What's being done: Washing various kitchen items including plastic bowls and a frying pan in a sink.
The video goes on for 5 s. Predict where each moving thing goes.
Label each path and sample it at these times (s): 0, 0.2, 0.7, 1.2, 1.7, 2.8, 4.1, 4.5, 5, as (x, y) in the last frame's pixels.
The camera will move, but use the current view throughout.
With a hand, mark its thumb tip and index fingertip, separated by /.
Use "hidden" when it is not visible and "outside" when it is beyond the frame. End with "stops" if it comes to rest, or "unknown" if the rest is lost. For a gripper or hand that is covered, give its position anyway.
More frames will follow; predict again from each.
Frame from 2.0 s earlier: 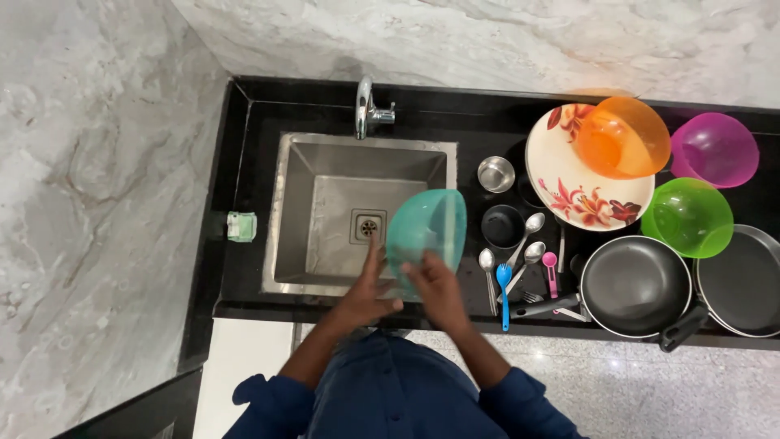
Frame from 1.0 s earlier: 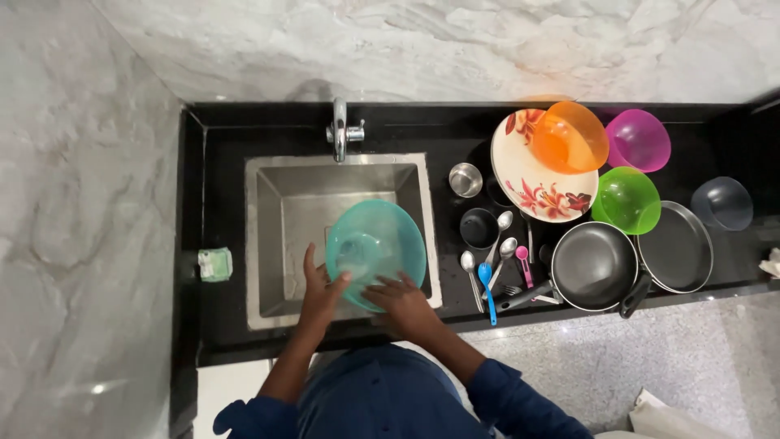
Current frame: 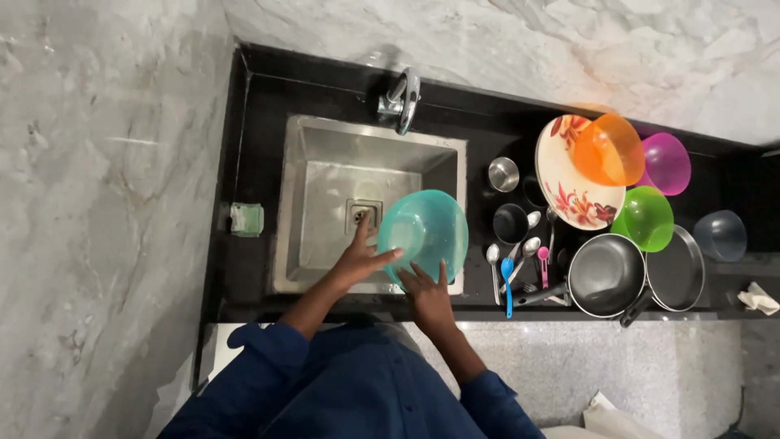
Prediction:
teal plastic bowl: (423, 239) (413, 225) (405, 222) (391, 210) (369, 200) (364, 179) (376, 166) (383, 167) (386, 155)
left hand: (397, 252)/(367, 212) (399, 259)/(371, 212) (383, 240)/(347, 203) (365, 215)/(351, 201) (383, 222)/(361, 212) (355, 184)/(365, 191) (356, 138)/(364, 153) (372, 121)/(370, 125) (394, 149)/(360, 123)
right hand: (405, 293)/(398, 271) (396, 279)/(389, 260) (384, 274)/(383, 250) (405, 262)/(407, 244) (402, 227)/(401, 202) (400, 83)/(399, 87) (385, 118)/(377, 112) (410, 138)/(407, 147) (424, 139)/(412, 138)

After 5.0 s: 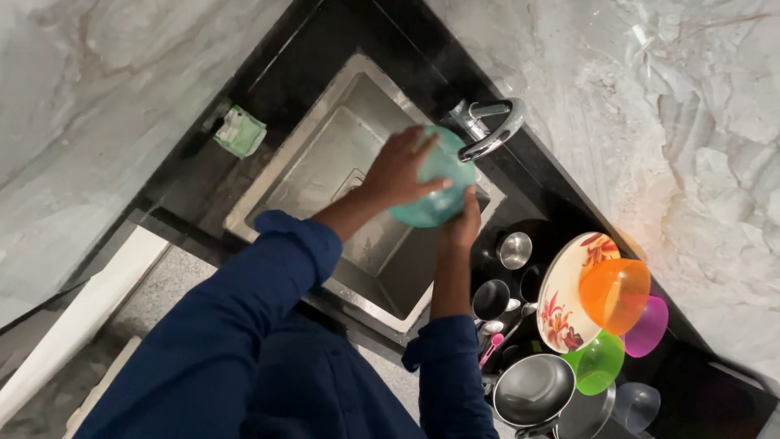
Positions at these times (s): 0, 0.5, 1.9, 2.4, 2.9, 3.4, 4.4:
teal plastic bowl: (431, 178) (446, 164) (442, 165) (439, 163) (440, 156) (446, 157) (468, 155)
left hand: (448, 184)/(434, 133) (427, 182)/(420, 116) (420, 190)/(420, 102) (415, 192)/(451, 116) (416, 189)/(451, 147) (416, 189)/(429, 105) (431, 186)/(452, 98)
right hand: (474, 189)/(462, 176) (475, 202)/(496, 182) (431, 207)/(464, 194) (427, 194)/(491, 154) (433, 190)/(485, 171) (440, 198)/(482, 177) (460, 190)/(503, 172)

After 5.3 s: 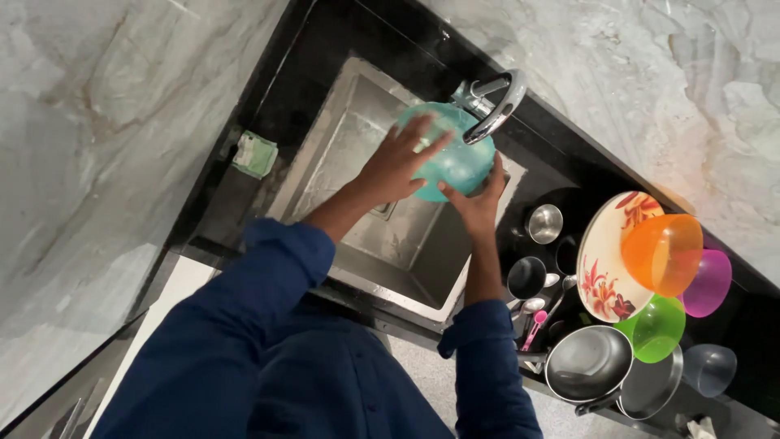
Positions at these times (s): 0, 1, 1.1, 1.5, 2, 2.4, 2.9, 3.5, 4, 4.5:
teal plastic bowl: (445, 152) (440, 172) (441, 171) (438, 174) (432, 178) (429, 180) (423, 197) (413, 246) (418, 253) (420, 241)
chrome tap handle: (480, 106) (480, 106) (480, 106) (480, 106) (498, 104) (493, 99) (488, 111) stops
left hand: (423, 181)/(451, 132) (406, 166)/(393, 139) (405, 178)/(393, 139) (390, 191)/(386, 140) (387, 194)/(383, 145) (383, 195)/(381, 143) (376, 204)/(381, 154) (369, 245)/(381, 203) (372, 245)/(382, 208) (385, 267)/(377, 214)
right hand: (442, 185)/(495, 151) (489, 199)/(491, 190) (487, 200)/(493, 190) (504, 142)/(520, 132) (503, 108)/(513, 93) (510, 92)/(514, 86) (519, 123)/(532, 114) (382, 255)/(403, 217) (380, 311)/(392, 281) (387, 290)/(388, 266)

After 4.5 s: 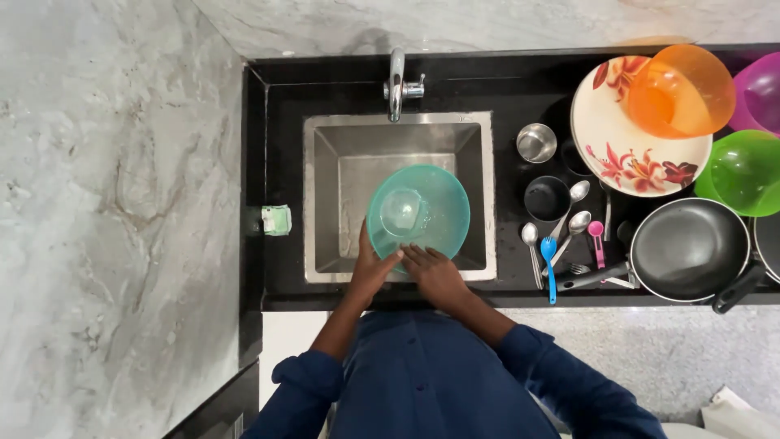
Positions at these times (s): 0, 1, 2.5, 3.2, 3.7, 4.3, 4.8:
left hand: (398, 254)/(371, 216) (401, 257)/(382, 227) (401, 255)/(368, 221) (383, 245)/(380, 227) (389, 234)/(352, 204) (381, 246)/(369, 218) (377, 242)/(368, 219)
right hand: (416, 273)/(404, 253) (446, 267)/(428, 249) (443, 262)/(419, 249) (471, 220)/(468, 187) (475, 202)/(448, 198) (482, 200)/(457, 211) (474, 202)/(462, 188)

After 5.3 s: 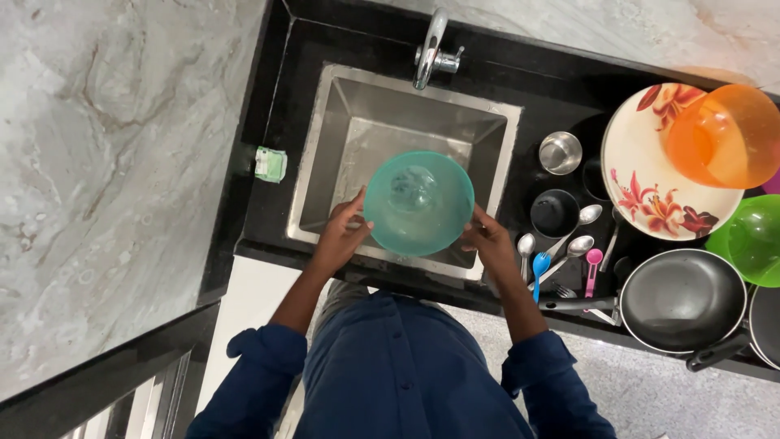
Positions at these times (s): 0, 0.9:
left hand: (372, 225)/(363, 188) (355, 245)/(357, 204)
right hand: (466, 228)/(468, 201) (479, 224)/(483, 211)

